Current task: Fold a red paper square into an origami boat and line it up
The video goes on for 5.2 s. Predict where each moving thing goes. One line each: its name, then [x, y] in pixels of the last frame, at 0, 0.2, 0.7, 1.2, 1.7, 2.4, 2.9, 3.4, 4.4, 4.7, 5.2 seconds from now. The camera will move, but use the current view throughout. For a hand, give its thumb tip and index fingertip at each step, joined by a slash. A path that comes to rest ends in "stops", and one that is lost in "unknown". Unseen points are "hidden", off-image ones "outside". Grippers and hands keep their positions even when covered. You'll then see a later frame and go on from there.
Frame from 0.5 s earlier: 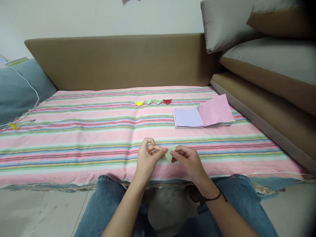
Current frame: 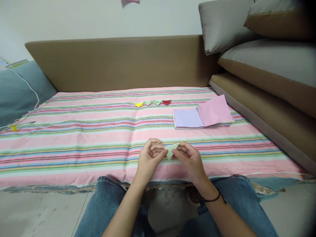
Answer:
left hand: [168, 150]/[161, 145] [166, 149]/[162, 146] [169, 150]/[170, 147] [170, 152]/[172, 148] [169, 155]/[177, 147] [171, 152]/[167, 147] [171, 153]/[170, 152] [169, 149]/[168, 148] [164, 146]/[163, 147] [170, 150]/[166, 144] [164, 151]/[169, 145]
right hand: [173, 150]/[176, 149] [174, 150]/[179, 146] [172, 151]/[170, 148] [173, 150]/[172, 147] [175, 152]/[171, 147] [174, 149]/[172, 143] [172, 152]/[171, 150] [174, 150]/[174, 150] [174, 151]/[173, 143] [174, 150]/[173, 146] [174, 152]/[173, 150]

